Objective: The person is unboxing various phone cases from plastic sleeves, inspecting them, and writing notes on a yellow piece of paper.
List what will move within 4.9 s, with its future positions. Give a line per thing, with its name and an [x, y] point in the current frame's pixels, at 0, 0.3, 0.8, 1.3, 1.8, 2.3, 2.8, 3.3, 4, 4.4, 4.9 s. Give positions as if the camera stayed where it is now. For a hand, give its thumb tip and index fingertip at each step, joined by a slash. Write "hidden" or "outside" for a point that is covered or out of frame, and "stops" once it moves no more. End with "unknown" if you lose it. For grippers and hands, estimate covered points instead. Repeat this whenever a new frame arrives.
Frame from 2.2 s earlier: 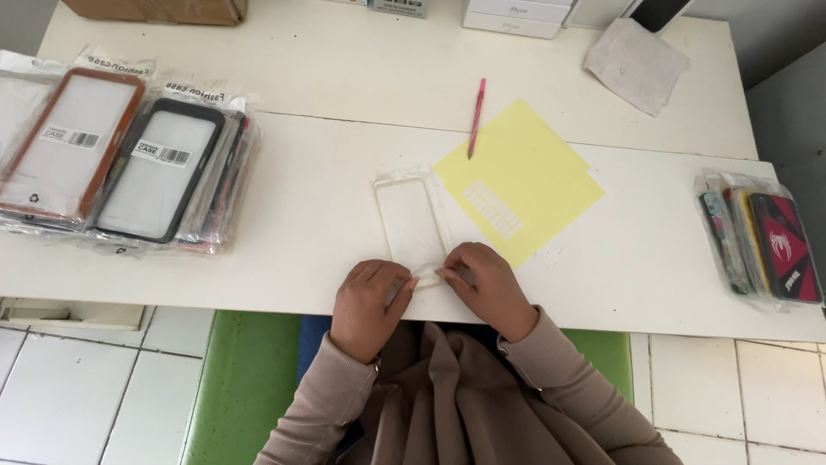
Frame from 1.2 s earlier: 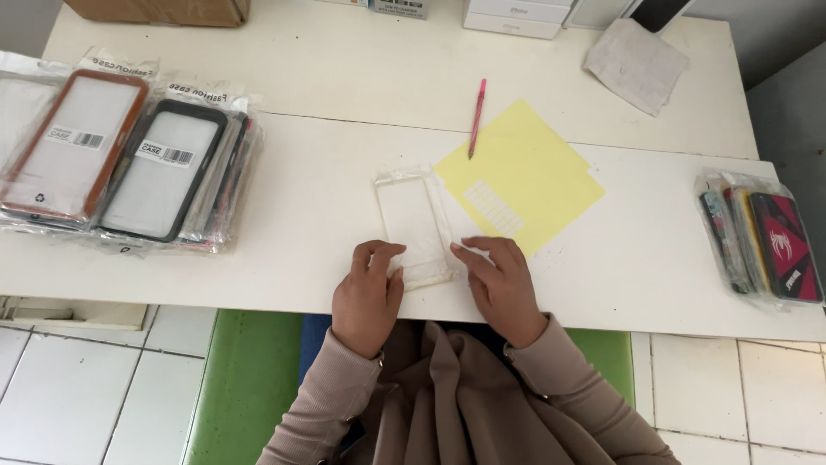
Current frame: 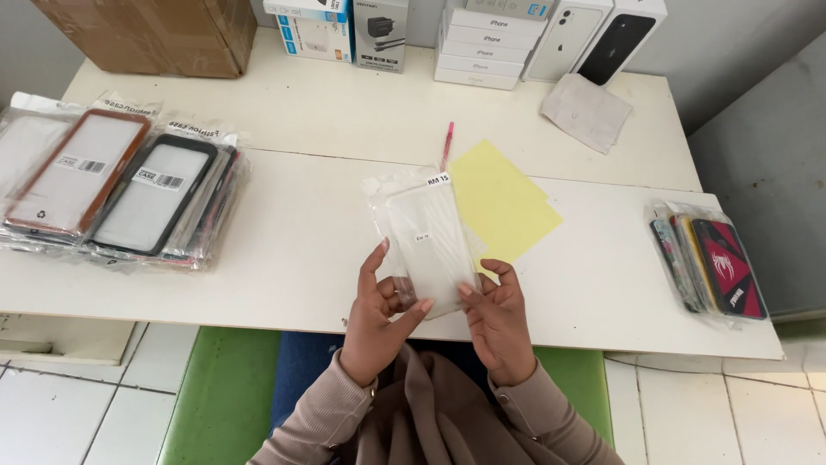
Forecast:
clear phone case in plastic sleeve: [429, 245] [433, 249] [429, 250] [403, 252] [207, 202] [168, 189] stops
left hand: [429, 306]/[386, 244] [427, 305]/[385, 244] [457, 324]/[426, 272] [375, 320]/[377, 265] [155, 258]/[83, 239] [131, 237]/[124, 229] [136, 239]/[137, 229] [414, 270]/[415, 246] [462, 305]/[459, 270] [606, 293]/[620, 253] [717, 310]/[727, 260]
right hand: [464, 286]/[483, 264] [465, 293]/[491, 282] [432, 332]/[464, 309] [450, 230]/[480, 193] [253, 170]/[261, 143] [204, 159]/[207, 138] [214, 169]/[217, 157] [424, 260]/[422, 252] [471, 283]/[473, 267] [609, 265]/[624, 244] [717, 280]/[745, 265]

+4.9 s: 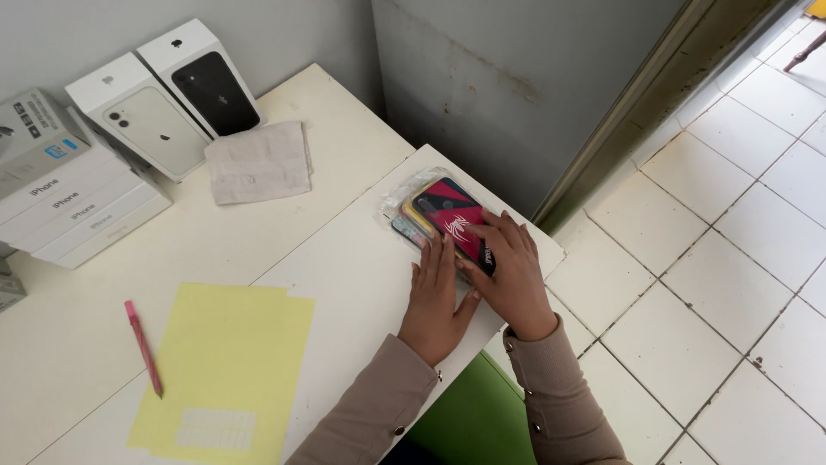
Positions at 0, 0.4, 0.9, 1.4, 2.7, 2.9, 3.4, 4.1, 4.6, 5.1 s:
red and black spider phone case: [458, 225] [458, 225] [420, 247] [205, 424] outside outside outside [243, 428] outside outside
clear plastic sleeve: [452, 217] [451, 217] [405, 245] [161, 452] outside outside outside outside outside outside
translucent white insert sheet: hidden hidden [356, 321] outside outside outside hidden hidden outside outside
left hand: [478, 290]/[451, 236] [473, 289]/[454, 233] [439, 338]/[384, 271] outside/[135, 435] outside outside outside outside outside outside
right hand: [459, 261]/[466, 229] [463, 256]/[465, 227] [468, 266]/[471, 259] [278, 457]/[266, 425] outside outside outside [269, 447]/[279, 434] outside outside

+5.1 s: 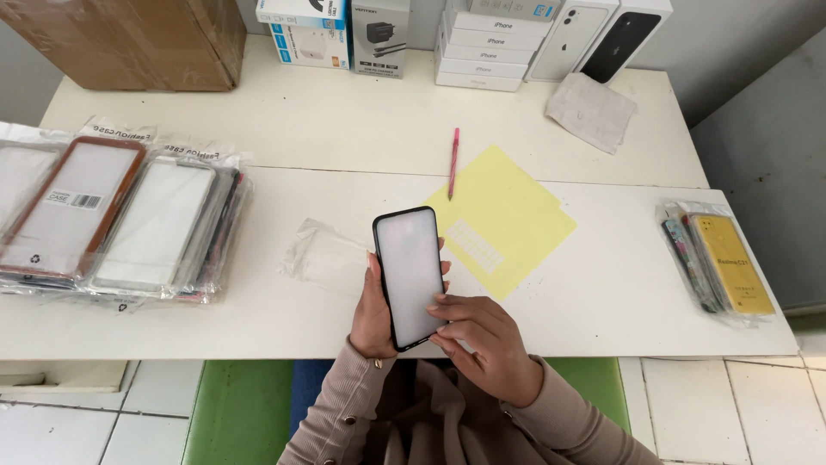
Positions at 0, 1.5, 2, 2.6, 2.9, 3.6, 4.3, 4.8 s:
red and black spider phone case: [413, 276] [408, 278] [369, 264] [388, 273] [397, 279] [411, 288] [355, 263] [354, 264]
translucent white insert sheet: [413, 275] [410, 276] [509, 197] [404, 203] stops
red and black front frame with clear screen: hidden [405, 239] [369, 261] [386, 272] [397, 280] [408, 290] [475, 153] [328, 126]
left hand: [367, 255]/[432, 239] [378, 247]/[421, 242] [318, 240]/[375, 219] [339, 245]/[400, 231] [348, 249]/[413, 239] [377, 251]/[427, 249] [302, 242]/[349, 224] [298, 241]/[349, 220]
right hand: [435, 335]/[441, 335] [418, 278]/[438, 268] [553, 231]/[575, 213] [450, 263]/[447, 235] [446, 275]/[458, 212] [421, 292]/[449, 218] [474, 190]/[484, 177] [382, 179]/[397, 154]

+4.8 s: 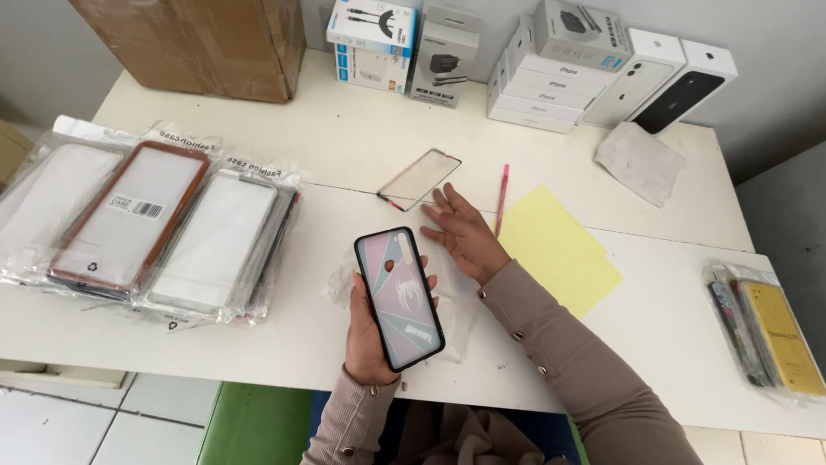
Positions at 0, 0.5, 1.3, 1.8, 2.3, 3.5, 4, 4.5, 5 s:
red and black spider phone case: [399, 298] [394, 294] [404, 212] stops
clear plastic sleeve: [342, 287] [342, 287] [342, 287] [342, 287] [342, 287] [423, 285] [449, 358] [461, 350] [453, 347]
translucent white insert sheet: [468, 247] [468, 247] [468, 247] [461, 249] [436, 192] [434, 200] stops
left hand: [354, 273]/[404, 256] [346, 281]/[393, 254] [426, 345]/[422, 306] [416, 348]/[423, 315] [418, 352]/[425, 327] [433, 338]/[388, 279] [448, 360]/[395, 283] [434, 356]/[389, 286] [434, 348]/[435, 309]
right hand: [435, 214]/[448, 188] [425, 362]/[422, 356] [432, 273]/[446, 248] [466, 277]/[465, 273] [458, 235]/[449, 221] [474, 327]/[459, 315] [480, 379]/[487, 352] [502, 371]/[497, 343] [498, 377]/[493, 329]

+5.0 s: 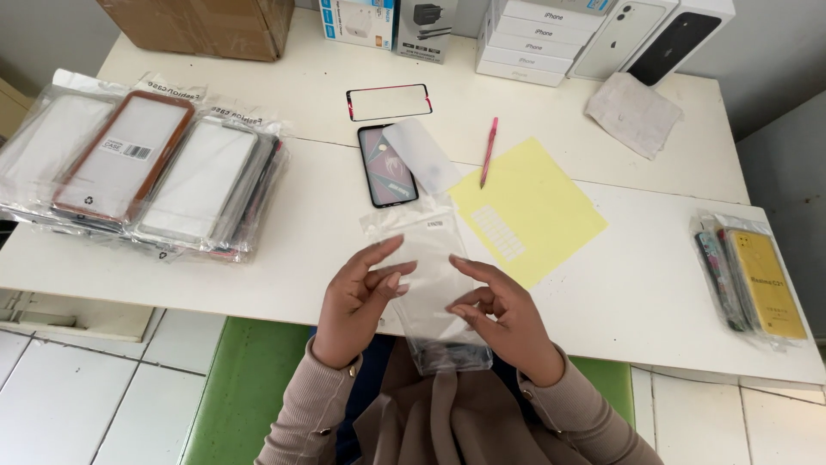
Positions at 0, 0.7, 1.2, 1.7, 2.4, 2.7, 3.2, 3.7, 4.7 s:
clear plastic sleeve: [426, 287] [394, 243] stops
pink pen: [488, 152] [488, 152] [497, 131] [529, 162] [540, 174] [532, 171] stops
left hand: [397, 277]/[398, 240] [400, 271]/[384, 223] [492, 291]/[490, 245] [513, 263]/[508, 211] [514, 257]/[508, 211] [512, 263]/[502, 220] stops
right hand: [458, 305]/[453, 259] [492, 192]/[495, 166] [511, 164]/[516, 146] [516, 142]/[520, 139] [495, 170]/[511, 180] [484, 174]/[501, 184] [479, 177]/[499, 187] [480, 176]/[498, 185] [485, 172]/[502, 183]

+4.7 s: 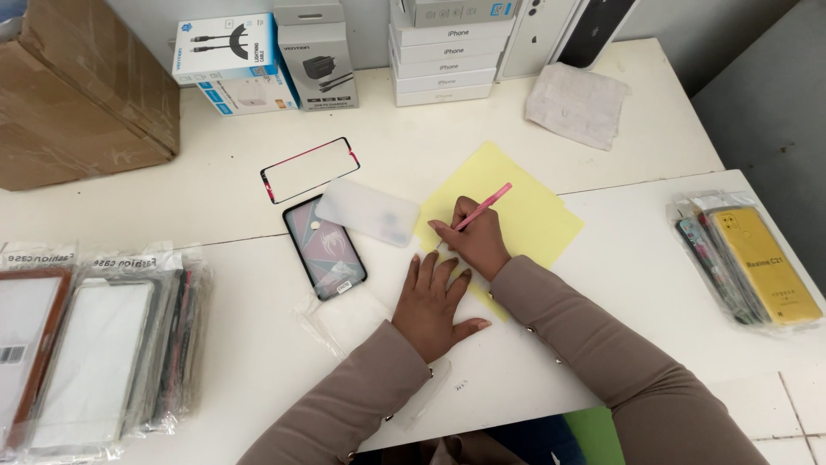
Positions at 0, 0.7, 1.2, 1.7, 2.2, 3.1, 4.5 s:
pink pen: [479, 209] [480, 210] [491, 207] [497, 210] [495, 220] [493, 235] [493, 235]
right hand: [433, 224]/[455, 231] [441, 220]/[459, 229] [444, 214]/[462, 225] [440, 219]/[462, 225] [494, 233]/[502, 211] [462, 249]/[448, 241] [459, 248]/[452, 248]

